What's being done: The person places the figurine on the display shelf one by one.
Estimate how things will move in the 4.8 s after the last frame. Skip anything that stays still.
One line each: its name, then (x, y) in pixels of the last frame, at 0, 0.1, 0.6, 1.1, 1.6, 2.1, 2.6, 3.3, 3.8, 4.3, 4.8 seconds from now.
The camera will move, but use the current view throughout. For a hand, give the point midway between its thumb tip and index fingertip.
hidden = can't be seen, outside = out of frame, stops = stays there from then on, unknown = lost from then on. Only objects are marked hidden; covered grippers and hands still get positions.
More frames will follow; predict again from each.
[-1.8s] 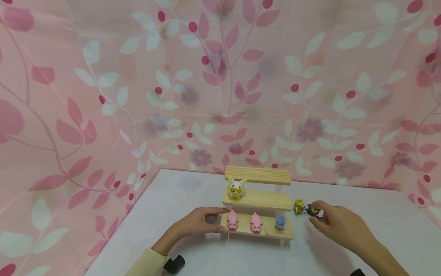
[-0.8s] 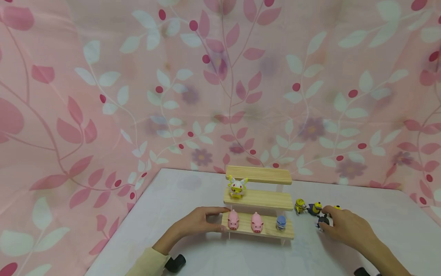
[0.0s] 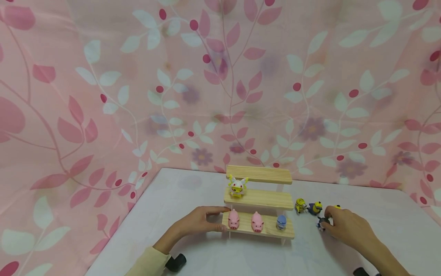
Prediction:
dark-hooded gray figurine: (322, 223) (323, 223) (322, 224) (322, 224) (322, 221) (320, 215) (305, 205) (272, 192) (261, 191) (257, 193) (257, 192)
right hand: (324, 225) (324, 226) (323, 226) (324, 225) (325, 223) (324, 218) (307, 206) (274, 191) (261, 189) (256, 189) (255, 187)

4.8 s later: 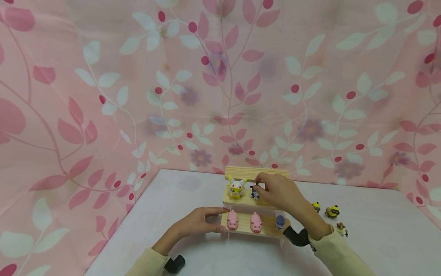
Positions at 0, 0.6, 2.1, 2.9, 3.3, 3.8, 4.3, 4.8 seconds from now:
right hand: (253, 188) (262, 189) (309, 213) (329, 223) (334, 227) (337, 231) stops

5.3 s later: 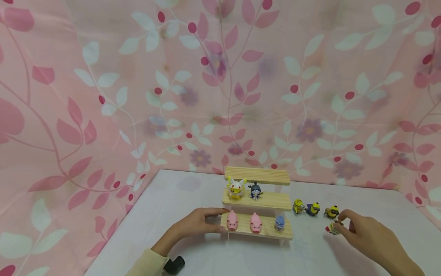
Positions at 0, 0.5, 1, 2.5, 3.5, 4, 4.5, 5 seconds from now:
minion figurine with brown hat and red accessory: (334, 228) (329, 220) (315, 208) (279, 195) stops
right hand: (336, 228) (329, 219) (314, 207) (278, 191) (283, 192) (292, 195) (298, 202) (298, 206)

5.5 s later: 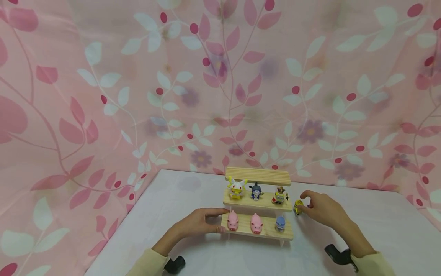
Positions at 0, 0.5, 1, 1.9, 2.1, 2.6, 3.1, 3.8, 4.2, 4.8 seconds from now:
yellow minion figurine in olive outfit: (298, 207) (298, 207) (298, 207) (299, 207) (300, 207) (303, 203) (307, 197) (299, 184) (280, 173) (256, 165)
right hand: (300, 206) (299, 206) (299, 207) (300, 210) (300, 210) (302, 207) (307, 201) (298, 187) (279, 178) (255, 168)

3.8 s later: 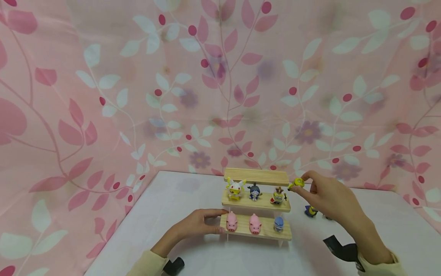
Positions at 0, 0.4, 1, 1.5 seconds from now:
yellow minion figurine in olive outfit: (297, 184) (278, 173) (254, 166) (239, 166)
right hand: (296, 187) (277, 178) (254, 169) (237, 167)

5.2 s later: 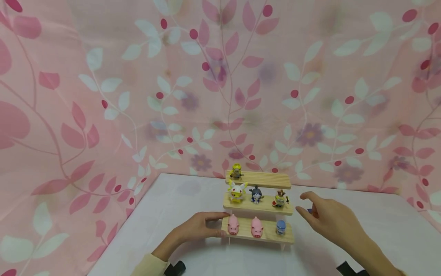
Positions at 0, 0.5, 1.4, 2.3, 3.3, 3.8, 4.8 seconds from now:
minion figurine with dark blue cape: (311, 211) (311, 211) (311, 211) (314, 214) (320, 210) (320, 205) (293, 184)
right hand: (297, 206) (311, 212) (319, 214) (316, 216) (320, 214) (319, 208) (292, 186)

